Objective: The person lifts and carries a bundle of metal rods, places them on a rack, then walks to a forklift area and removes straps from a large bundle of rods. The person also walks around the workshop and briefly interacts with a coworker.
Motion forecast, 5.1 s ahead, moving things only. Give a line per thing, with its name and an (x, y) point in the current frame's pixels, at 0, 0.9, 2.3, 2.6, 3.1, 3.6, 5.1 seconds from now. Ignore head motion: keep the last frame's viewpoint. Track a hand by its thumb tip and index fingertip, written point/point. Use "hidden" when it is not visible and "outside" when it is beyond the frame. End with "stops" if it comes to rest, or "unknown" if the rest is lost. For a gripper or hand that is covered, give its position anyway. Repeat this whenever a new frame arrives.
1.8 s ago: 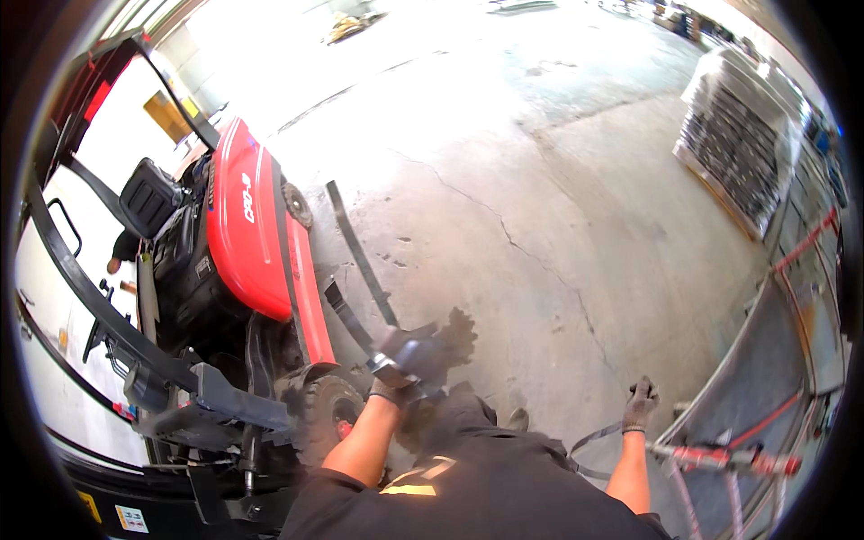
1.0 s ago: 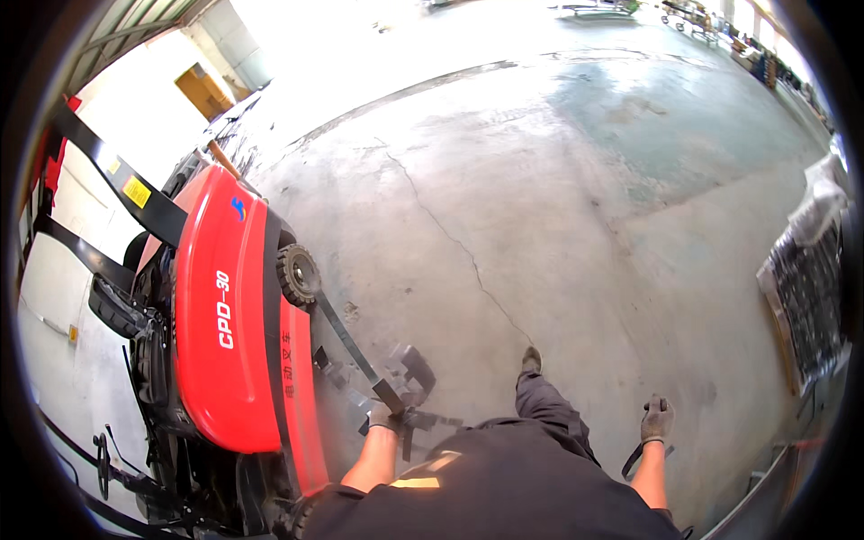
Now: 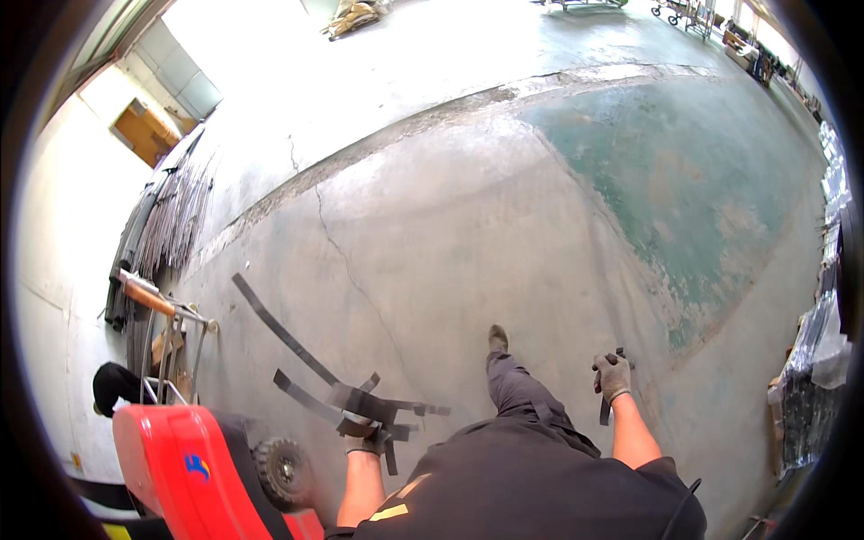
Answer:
bunch of cut black metal straps: (359, 405) (330, 222) (333, 80) (330, 75) (342, 77) (332, 64) (343, 43)
short curved black metal strap: (607, 391) (484, 138) (435, 28) (429, 15) (411, 10) (406, 5) outside
left hand: (370, 401)/(371, 392) (337, 156)/(337, 157) (346, 34)/(347, 35) (345, 30)/(346, 30) (348, 33)/(347, 34) (342, 27)/(341, 27) (346, 15)/(346, 16)
right hand: (595, 357)/(594, 369) (485, 133)/(486, 137) (433, 25)/(436, 28) (428, 12)/(430, 14) (411, 8)/(413, 10) (406, 3)/(407, 5) outside

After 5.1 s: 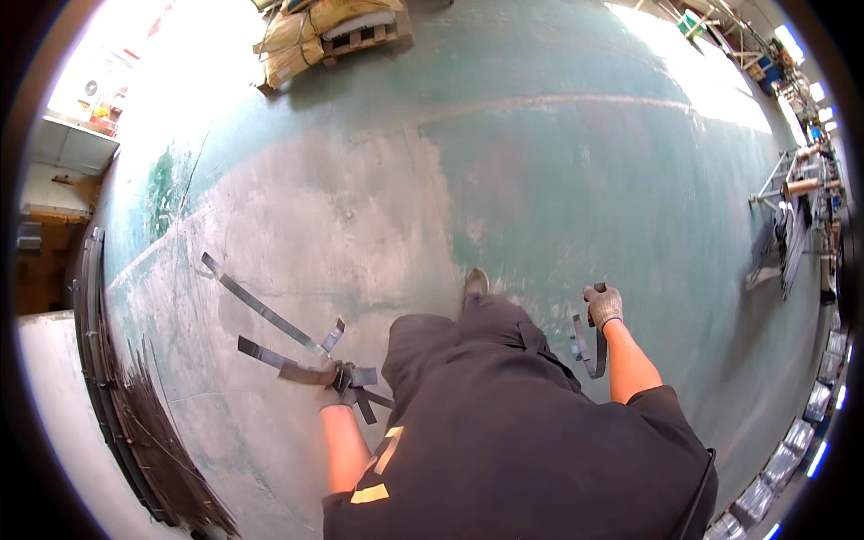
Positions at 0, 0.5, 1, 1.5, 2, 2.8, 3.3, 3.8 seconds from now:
bunch of cut black metal straps: (332, 370) (337, 272) (327, 152) (403, 29) (450, 16) (450, 16) hidden hidden
short curved black metal strap: (594, 344) (569, 129) (543, 77) outside (386, 64) (386, 64) hidden hidden
left hand: (328, 363)/(329, 361) (334, 227)/(340, 228) (351, 88)/(350, 91) outside (389, 17)/(384, 26) (450, 277)/(452, 280) (413, 332)/(416, 333) (400, 406)/(407, 405)
right hand: (585, 290)/(588, 298) (570, 140)/(575, 151) (545, 48)/(548, 56) outside (495, 25)/(500, 25) (457, 96)/(463, 94) (278, 243)/(277, 235) (280, 350)/(277, 340)

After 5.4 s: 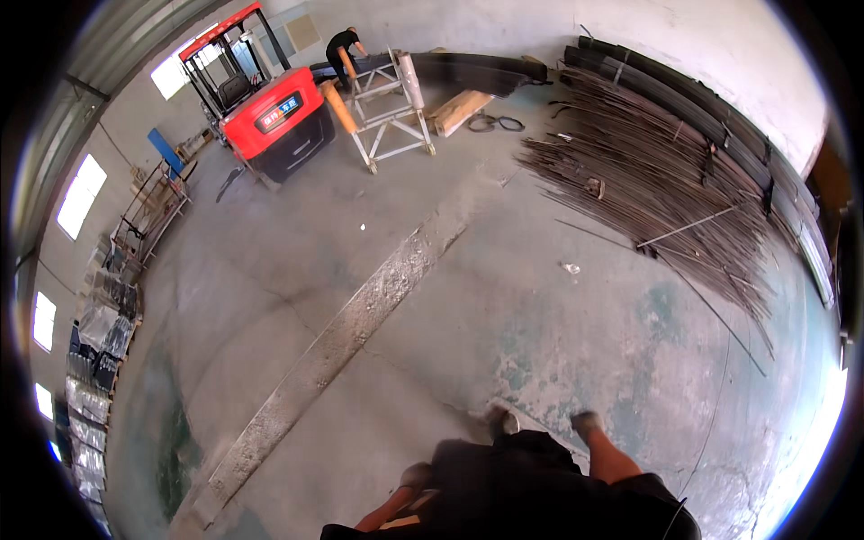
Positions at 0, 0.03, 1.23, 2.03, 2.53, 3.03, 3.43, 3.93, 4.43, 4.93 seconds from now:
left hand: (424, 463)/(424, 463) (430, 450)/(430, 451) (396, 214)/(395, 220) (324, 177)/(323, 179) (303, 147)/(304, 149) (300, 120)/(301, 121) (304, 82)/(305, 81) (293, 73)/(293, 72) (293, 73)/(293, 74) (311, 63)/(311, 64)
right hand: (571, 417)/(576, 417) (566, 388)/(572, 387) (478, 153)/(483, 155) (391, 137)/(396, 138) (331, 79)/(334, 80) (335, 80)/(341, 81) (343, 79)/(348, 80) (325, 77)/(327, 77) (319, 76)/(321, 78) (328, 70)/(330, 72)

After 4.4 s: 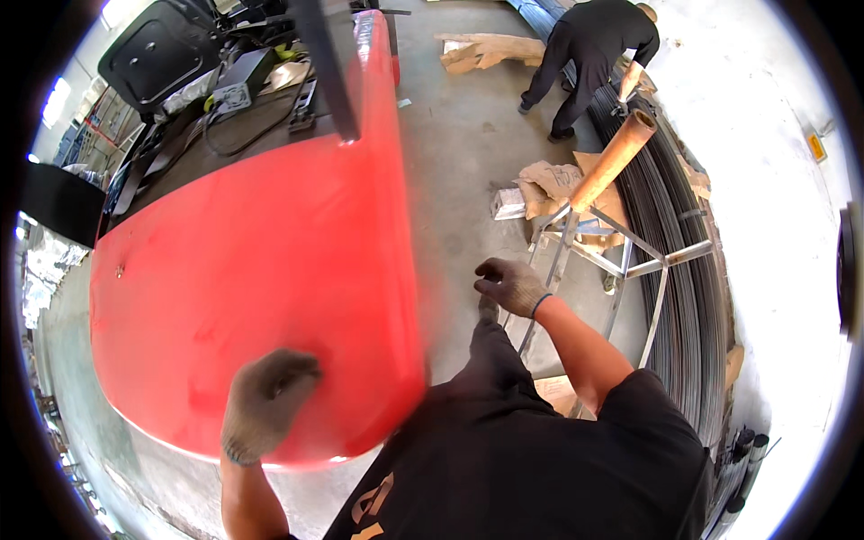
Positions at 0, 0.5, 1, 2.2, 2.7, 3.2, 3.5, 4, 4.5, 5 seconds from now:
left hand: (307, 382)/(311, 368) (497, 241)/(497, 229) (492, 122)/(492, 123) (460, 43)/(459, 46) (431, 20)/(432, 23) (424, 3)/(425, 4) (419, 0)/(419, 3) outside outside outside
right hand: (480, 284)/(483, 272) (544, 197)/(544, 193) (519, 131)/(521, 133) (511, 53)/(514, 60) (511, 75)/(515, 83) (478, 16)/(482, 21) outside/(461, 3) (456, 11)/(461, 16) outside outside

